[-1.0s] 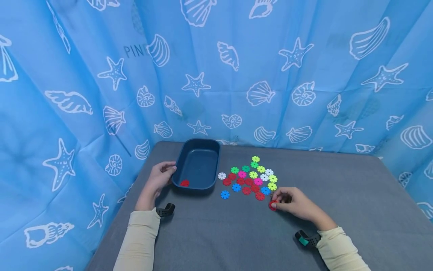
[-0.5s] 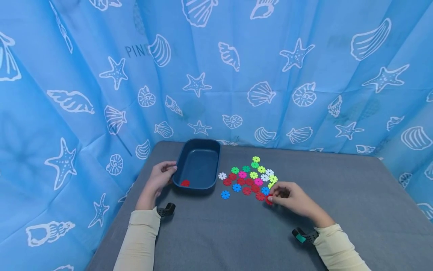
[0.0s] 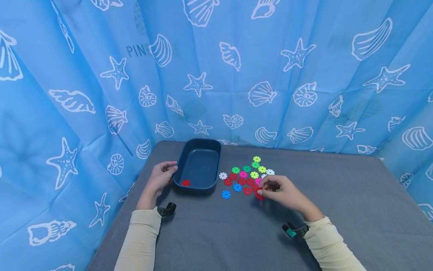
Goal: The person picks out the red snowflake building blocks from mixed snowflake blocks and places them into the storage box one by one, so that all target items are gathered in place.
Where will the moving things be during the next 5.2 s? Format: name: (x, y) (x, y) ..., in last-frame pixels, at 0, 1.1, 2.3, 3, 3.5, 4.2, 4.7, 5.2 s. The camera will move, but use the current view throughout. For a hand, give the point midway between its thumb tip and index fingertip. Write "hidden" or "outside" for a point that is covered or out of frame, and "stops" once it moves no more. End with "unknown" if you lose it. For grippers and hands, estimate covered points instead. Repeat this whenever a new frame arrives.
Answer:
red snowflake block: (258, 193) (241, 184) (219, 179) (212, 179) (190, 185) stops
right hand: (263, 192) (246, 183) (225, 177) (220, 175) (225, 172) (244, 170) (252, 175) (252, 180)

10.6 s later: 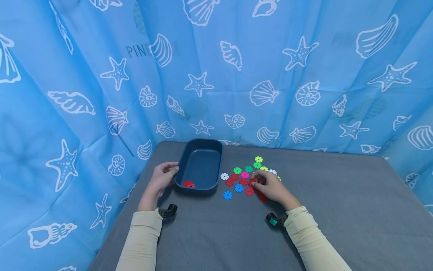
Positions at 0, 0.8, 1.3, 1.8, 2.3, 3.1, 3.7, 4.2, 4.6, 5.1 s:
red snowflake block: (253, 182) (253, 181) (252, 178) (246, 174) (239, 171) (229, 171) (223, 171) (219, 171) (216, 172) (215, 173)
right hand: (256, 182) (255, 180) (255, 178) (249, 173) (244, 171) (234, 169) (229, 169) (225, 170) stops

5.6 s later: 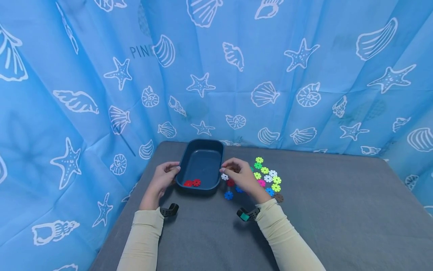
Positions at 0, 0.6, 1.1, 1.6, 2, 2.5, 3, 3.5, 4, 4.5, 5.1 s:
right hand: (226, 168) (233, 166) (236, 169) (239, 171) (240, 174) (239, 175) stops

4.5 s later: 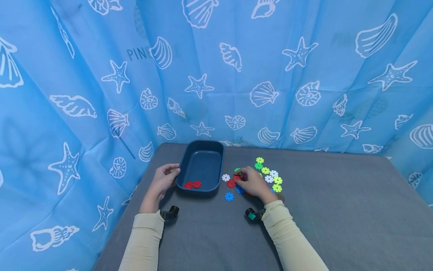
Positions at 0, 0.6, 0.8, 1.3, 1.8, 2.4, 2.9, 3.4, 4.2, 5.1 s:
red snowflake block: (236, 178) (237, 178) (237, 178) (237, 178) (237, 178) (237, 178) (237, 178) (237, 176) (231, 171) (222, 171)
right hand: (239, 178) (240, 179) (240, 178) (240, 178) (241, 178) (241, 177) (242, 175) (241, 173) (237, 168) (230, 168)

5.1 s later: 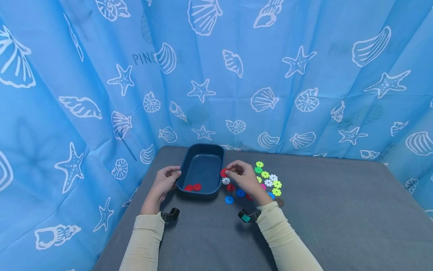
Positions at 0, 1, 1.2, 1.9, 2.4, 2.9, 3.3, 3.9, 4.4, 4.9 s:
red snowflake block: (224, 173) (218, 174) (194, 182) stops
right hand: (230, 171) (225, 172) (225, 172) (231, 171) (233, 176) (234, 180) (233, 182) (233, 185) stops

